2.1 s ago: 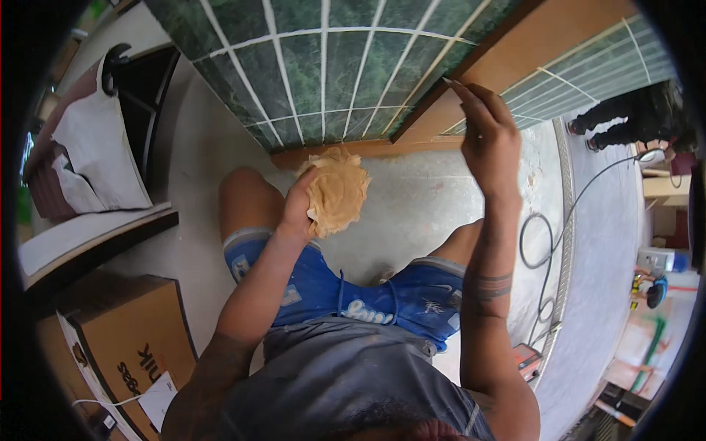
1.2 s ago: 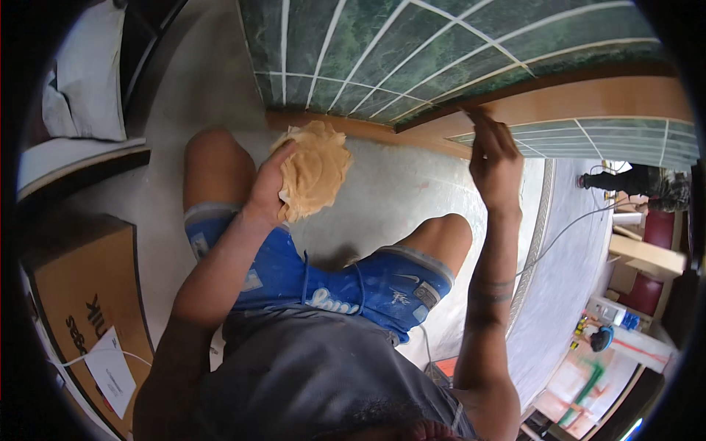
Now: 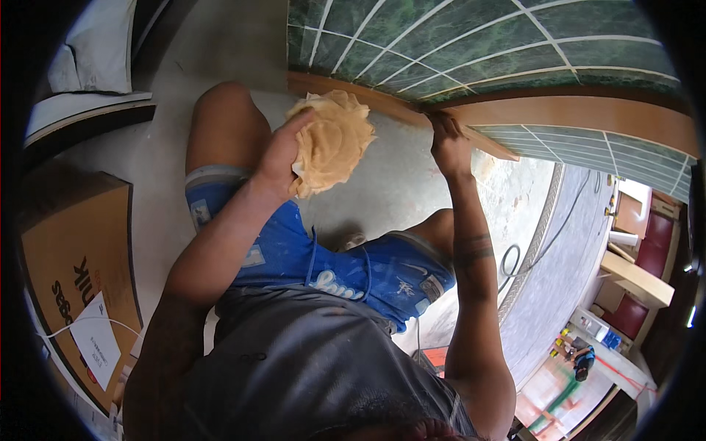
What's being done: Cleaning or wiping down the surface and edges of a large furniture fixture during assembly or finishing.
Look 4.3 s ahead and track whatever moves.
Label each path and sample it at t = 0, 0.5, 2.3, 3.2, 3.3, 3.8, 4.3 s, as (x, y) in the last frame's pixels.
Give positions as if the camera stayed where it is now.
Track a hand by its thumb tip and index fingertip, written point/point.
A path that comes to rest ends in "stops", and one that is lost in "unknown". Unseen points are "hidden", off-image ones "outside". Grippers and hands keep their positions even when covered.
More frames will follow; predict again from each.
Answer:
crumpled tan-stained rag: (332, 141) (322, 143) (502, 103) (444, 105) (531, 117) (543, 55) (637, 77)
small square of sandpaper: (435, 116) (365, 200) hidden hidden hidden hidden hidden
left hand: (313, 110)/(339, 112) (312, 110)/(334, 112) (263, 101)/(277, 109) (290, 125)/(299, 135) (293, 128)/(301, 140) (286, 123)/(304, 138) (293, 110)/(317, 126)
right hand: (440, 132)/(430, 111) (368, 189)/(374, 181) (488, 83)/(506, 114) (460, 93)/(430, 98) (527, 91)/(536, 123) (494, 45)/(546, 59) (609, 55)/(656, 70)

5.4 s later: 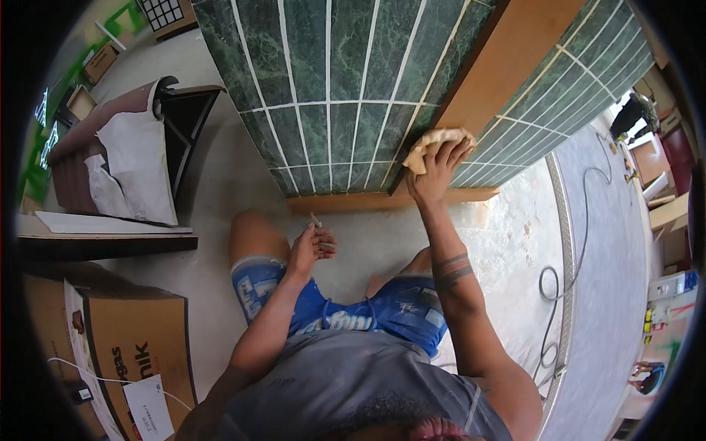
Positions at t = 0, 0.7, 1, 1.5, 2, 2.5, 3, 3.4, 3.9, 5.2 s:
crumpled tan-stained rag: (437, 147) (480, 62) (449, 132) (435, 142) outside outside (468, 72) hidden hidden (431, 139)
left hand: (311, 223)/(331, 233) (309, 227)/(336, 236) (318, 222)/(343, 233) (321, 223)/(346, 234) (318, 229)/(342, 240) (320, 229)/(344, 240) (321, 229)/(345, 239) (320, 233)/(344, 244) (320, 233)/(343, 243) (302, 241)/(326, 251)
right hand: (412, 159)/(433, 134) (440, 80)/(481, 42) (412, 144)/(451, 116) (410, 155)/(432, 126) (494, 0)/outside outside (441, 82)/(481, 48) unknown

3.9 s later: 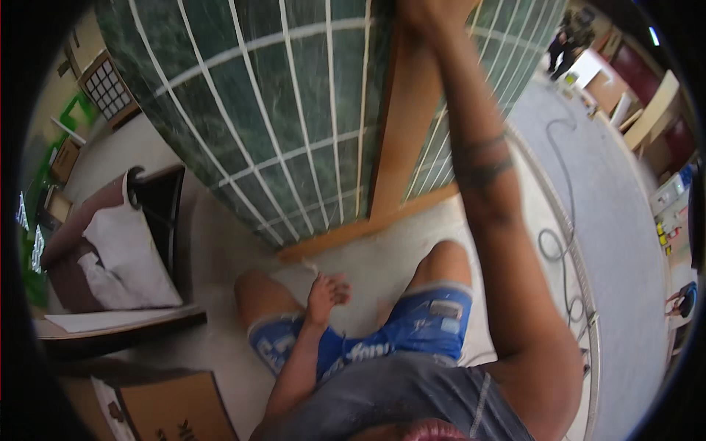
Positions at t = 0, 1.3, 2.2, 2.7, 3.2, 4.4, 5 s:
crumpled tan-stained rag: hidden (392, 157) (382, 151) (395, 255) (348, 239) (346, 238) (286, 262)
left hand: (319, 273)/(343, 277) (305, 285)/(329, 288) (307, 274)/(334, 279) (414, 274)/(423, 285) (425, 293)/(422, 291) (431, 302)/(421, 311) (423, 310)/(410, 313)
right hand: outside (371, 166)/(398, 154) (374, 165)/(400, 157) (401, 265)/(395, 258) (354, 237)/(361, 229) (345, 235)/(340, 230) (310, 242)/(300, 236)

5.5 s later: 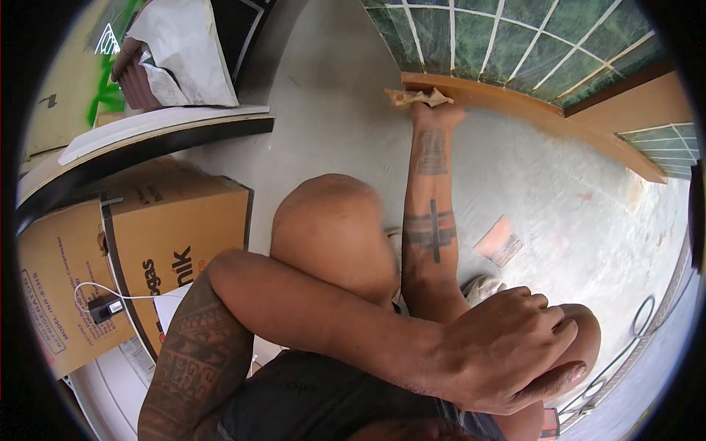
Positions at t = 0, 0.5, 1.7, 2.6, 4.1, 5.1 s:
crumpled tan-stained rag: (417, 98) (409, 92) (428, 153) (429, 105) (387, 163) (392, 164)
small square of sandpaper: (499, 241) (499, 241) (499, 241) (499, 241) (407, 97) (416, 96)
left hand: (572, 373)/(543, 349) (577, 351)/(546, 329) (372, 102)/(395, 99) (406, 85)/(427, 75) (370, 155)/(397, 142) (376, 155)/(398, 144)
right hand: (456, 96)/(450, 78) (450, 90)/(447, 75) (460, 129)/(437, 125) (503, 270)/(524, 240) (433, 106)/(417, 86) (432, 115)/(414, 96)

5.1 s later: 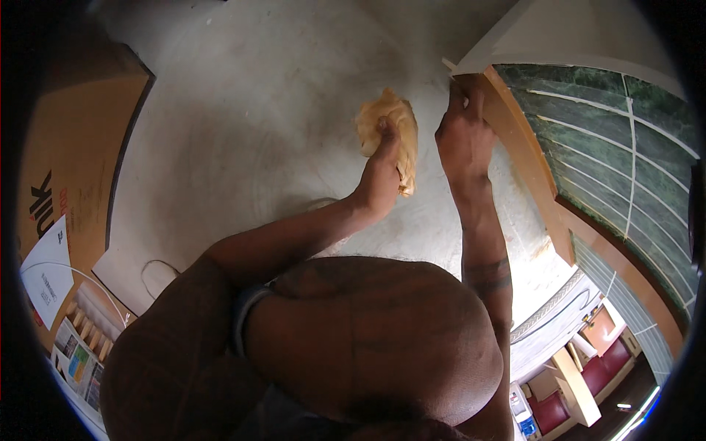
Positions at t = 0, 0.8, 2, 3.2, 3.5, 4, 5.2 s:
crumpled tan-stained rag: (389, 137) (385, 131) (422, 118) (521, 169) (495, 126) (394, 181) (250, 172)
small square of sandpaper: (466, 88) (462, 83) (470, 85) (512, 264) (514, 240) (511, 161) (486, 127)
left hand: (383, 119)/(404, 115) (381, 112)/(403, 110) (423, 97)/(440, 98) (535, 150)/(523, 146) (522, 126)/(515, 140) (420, 124)/(425, 131) (158, 154)/(231, 120)
right hand: (460, 113)/(459, 83) (456, 108)/(454, 79) (478, 117)/(479, 90) (515, 279)/(519, 266) (518, 256)/(525, 243) (514, 182)/(525, 172) (489, 154)/(501, 139)

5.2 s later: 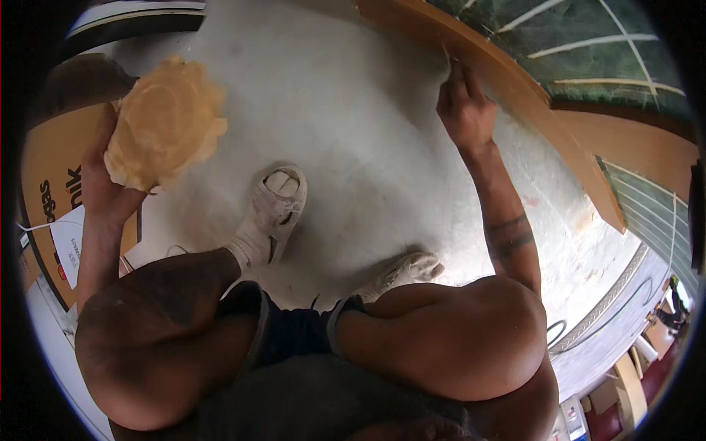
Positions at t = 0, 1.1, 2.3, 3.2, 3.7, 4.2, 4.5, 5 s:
crumpled tan-stained rag: (168, 123) (171, 120) (418, 40) (455, 59) (438, 48) (461, 66) (390, 14) (407, 34)
small square of sandpaper: (449, 62) (436, 44) (525, 140) (531, 249) (535, 259) (528, 242) (534, 259) (527, 251)
left hand: (112, 112)/(150, 93) (144, 66)/(193, 71) (426, 27)/(452, 53) (490, 57)/(472, 50) (485, 59)/(473, 55) (492, 68)/(477, 57) (431, 1)/(444, 17) (475, 37)/(450, 40)
right hand: (458, 87)/(459, 62) (432, 74)/(438, 44) (520, 154)/(522, 130) (535, 259)/(538, 250) (536, 257)/(537, 250) (534, 247)/(536, 240) (538, 263)/(541, 256) (530, 251)/(534, 243)

